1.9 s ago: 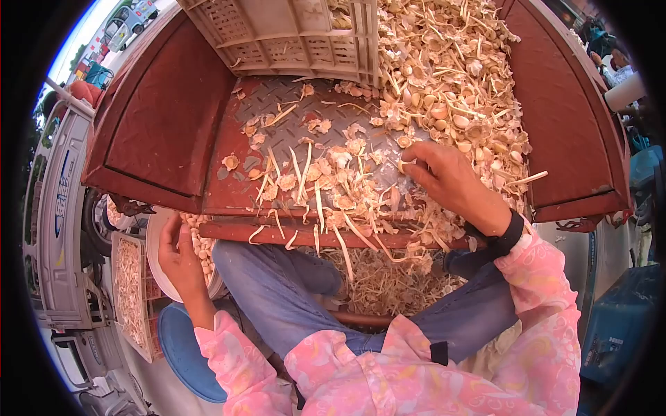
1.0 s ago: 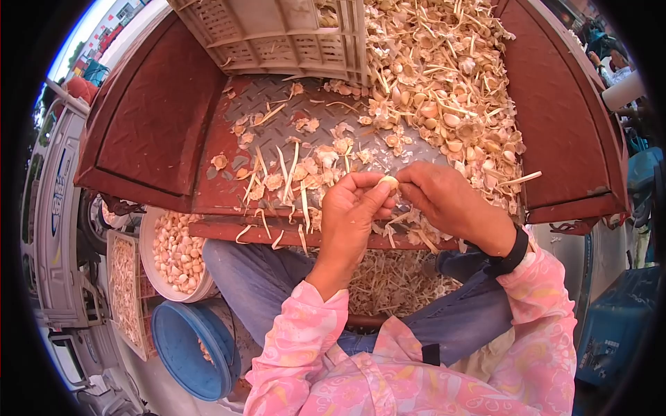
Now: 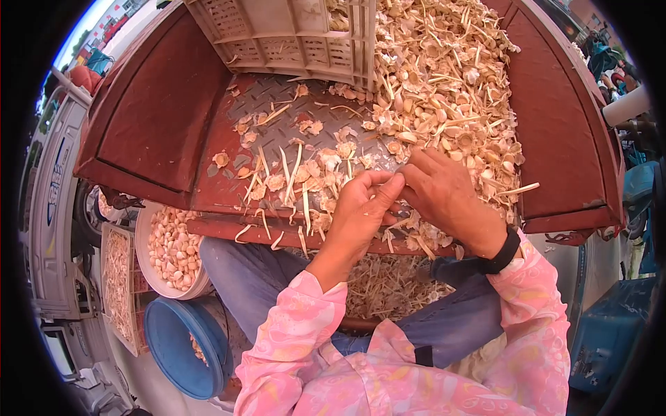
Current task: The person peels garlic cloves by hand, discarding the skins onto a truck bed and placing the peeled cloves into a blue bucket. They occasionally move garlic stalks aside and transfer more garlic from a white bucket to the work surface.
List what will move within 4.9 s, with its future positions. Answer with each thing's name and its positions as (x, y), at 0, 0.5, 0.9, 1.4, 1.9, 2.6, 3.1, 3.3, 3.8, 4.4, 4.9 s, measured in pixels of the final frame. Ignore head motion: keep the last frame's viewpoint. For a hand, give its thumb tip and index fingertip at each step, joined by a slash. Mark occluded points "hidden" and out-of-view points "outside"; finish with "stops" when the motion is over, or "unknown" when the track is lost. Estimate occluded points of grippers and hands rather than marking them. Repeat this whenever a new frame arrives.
pale yellow garlic clove: (415, 158) (389, 193) (407, 215) hidden hidden hidden hidden hidden hidden hidden hidden
pale yellow garlic clove: hidden hidden hidden (424, 155) (399, 190) (370, 226) hidden hidden hidden hidden hidden
pale yellow garlic clove: hidden hidden hidden hidden hidden (418, 163) (390, 192) (389, 195) (392, 228) hidden hidden
left hand: (398, 179)/(396, 181) (389, 196)/(387, 186) (404, 220)/(405, 210) (386, 194)/(392, 191) (388, 186)/(398, 189) (371, 197)/(381, 198) (381, 190)/(389, 188) (387, 195)/(392, 190) (383, 228)/(390, 223) (177, 329)/(167, 324) (364, 185)/(362, 169)
right hand: (405, 187)/(408, 179) (410, 200)/(406, 190) (416, 191)/(419, 188) (434, 157)/(437, 149) (412, 194)/(409, 185) (425, 165)/(424, 157) (408, 202)/(404, 185) (407, 207)/(409, 194) (406, 209)/(407, 207) (410, 179)/(409, 174) (410, 146)/(403, 134)

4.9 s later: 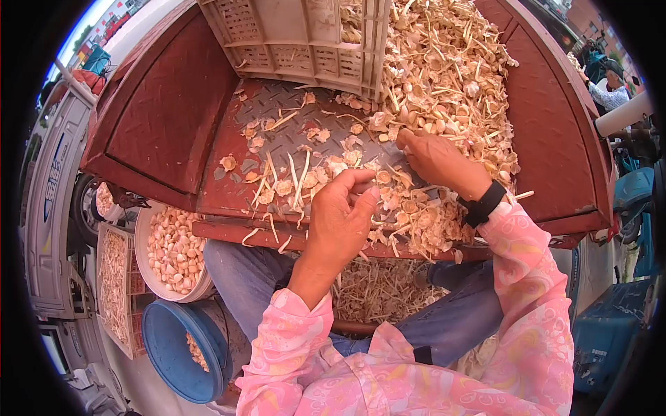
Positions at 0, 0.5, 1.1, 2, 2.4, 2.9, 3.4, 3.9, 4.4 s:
pinkish garlic clove: hidden (414, 192) (411, 209) (406, 234) hidden hidden hidden hidden hidden
small garlic clove: hidden hidden hidden hidden (377, 130) (397, 157) (384, 235) (364, 223) hidden
left hand: (374, 191)/(371, 176) (399, 190)/(399, 186) (398, 203)/(396, 196) (387, 210)/(412, 212) (174, 224)/(187, 222) (204, 235)/(210, 217) (377, 208)/(394, 209) (352, 192)/(379, 196) (386, 192)/(392, 182)
right hand: (413, 156)/(407, 144) (409, 197)/(409, 181) (405, 229)/(414, 212) (406, 200)/(400, 184) (383, 136)/(375, 121) (401, 165)/(397, 153) (395, 237)/(391, 218) (406, 180)/(405, 172) (400, 193)/(406, 186)

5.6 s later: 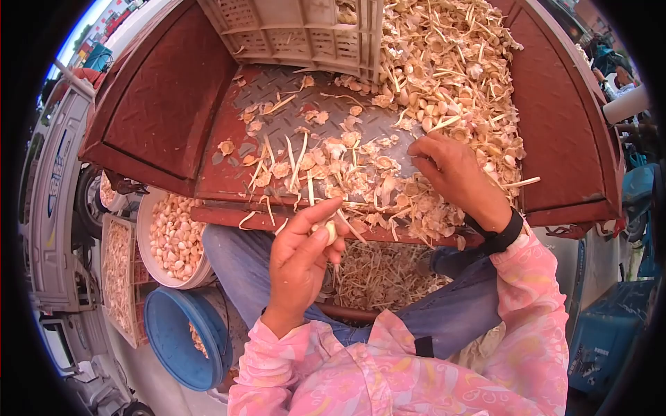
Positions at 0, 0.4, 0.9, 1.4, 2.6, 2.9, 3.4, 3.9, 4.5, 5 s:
white-skinned garlic clove: hidden hidden (384, 157) (366, 229) (381, 202) (454, 382) (379, 350) (292, 295) hidden hidden
left hand: (324, 230)/(334, 201) (184, 326)/(176, 316) (390, 181)/(389, 174) (358, 224)/(359, 220) (377, 198)/(383, 192) (433, 397)/(463, 382) outside (271, 311)/(306, 279) (390, 186)/(382, 199) (351, 162)/(341, 140)
right hand: (413, 164)/(412, 152) (397, 188)/(399, 180) (454, 131)/(449, 116) (464, 131)/(455, 117) (395, 221)/(388, 200) (432, 151)/(430, 141) (424, 167)/(421, 161) (425, 166)/(418, 156) (399, 190)/(397, 181) (419, 175)/(416, 167)

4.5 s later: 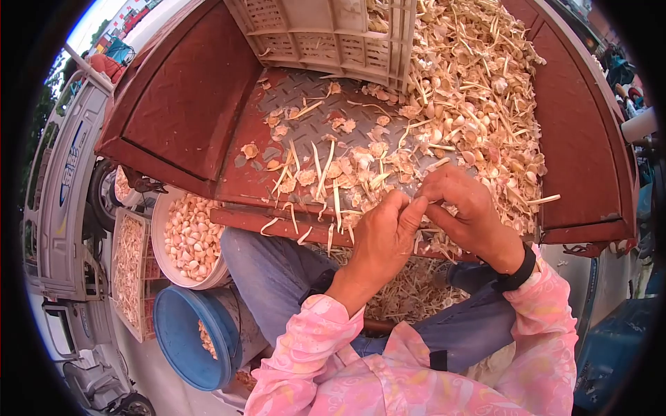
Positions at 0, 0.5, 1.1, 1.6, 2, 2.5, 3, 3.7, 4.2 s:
white-skinned garlic clove: hidden hidden hidden (419, 197) (421, 210) hidden hidden (381, 219) hidden
left hand: (420, 200)/(410, 212) (381, 174)/(371, 151) (430, 235)/(428, 206) (427, 199)/(422, 190) (404, 193)/(428, 185) outside outside (368, 207)/(391, 204) (383, 161)/(382, 155)
right hand: (428, 204)/(427, 196) (448, 191)/(446, 182) (438, 149)/(439, 138) (428, 210)/(433, 197) (461, 108)/(463, 89) (471, 161)/(469, 138) (443, 162)/(443, 159) (462, 128)/(446, 130) (416, 141)/(425, 139)

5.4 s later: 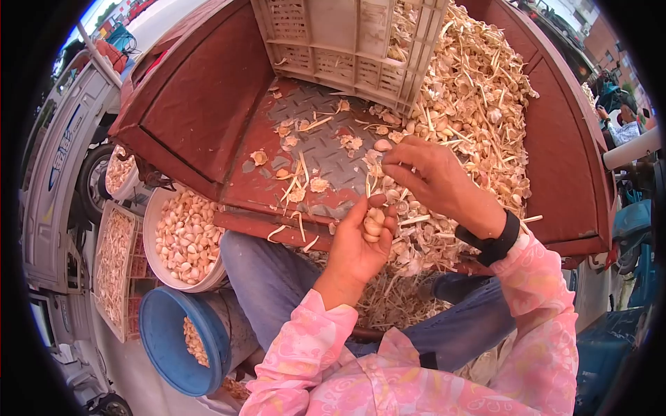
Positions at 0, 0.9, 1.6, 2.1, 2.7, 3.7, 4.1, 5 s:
tan garlic clove: hidden hidden (408, 217) (401, 244) (383, 303) hidden hidden hidden
left hand: (357, 197)/(378, 198) (397, 194)/(401, 197) (391, 203)/(404, 212) outside (356, 250)/(384, 290) (392, 196)/(390, 183) (455, 402)/(476, 391) (422, 243)/(417, 223)
right hand: (391, 173)/(392, 164) (400, 212)/(402, 198) (418, 216)/(416, 232) (423, 198)/(420, 192) (437, 192)/(434, 179) (429, 191)/(427, 187) (415, 178)/(402, 170) (423, 193)/(423, 192)

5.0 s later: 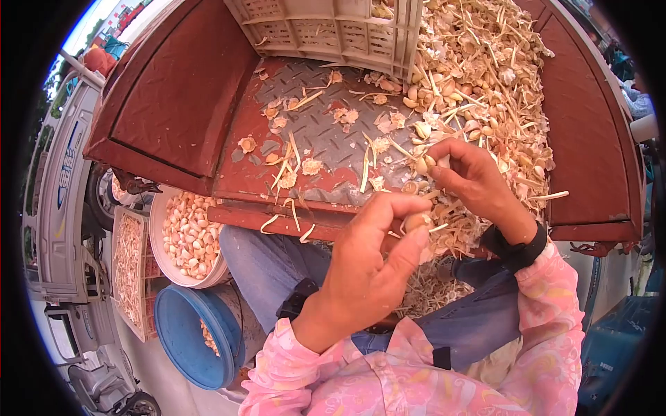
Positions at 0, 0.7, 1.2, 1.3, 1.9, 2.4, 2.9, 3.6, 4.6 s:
tan garlic clove: (416, 223) (388, 203) (372, 192) (373, 190) (307, 200) hidden hidden hidden hidden
small garlic clove: hidden hidden hidden hidden hidden (463, 146) (438, 119) (425, 171) (413, 179)
left hand: (423, 234)/(418, 207) (415, 176)/(422, 167) (355, 185)/(378, 186) (360, 182)/(382, 183) (289, 193)/(312, 189) (166, 219)/(167, 209) (391, 155)/(390, 151) (427, 178)/(426, 178) (412, 185)/(412, 179)
right hand: (428, 168)/(429, 166) (423, 175)/(427, 176) (464, 139)/(450, 165) (456, 139)/(443, 160) (437, 165)/(437, 159) (458, 127)/(450, 130) (417, 125)/(425, 126) (426, 168)/(433, 174) (423, 182)/(429, 175)

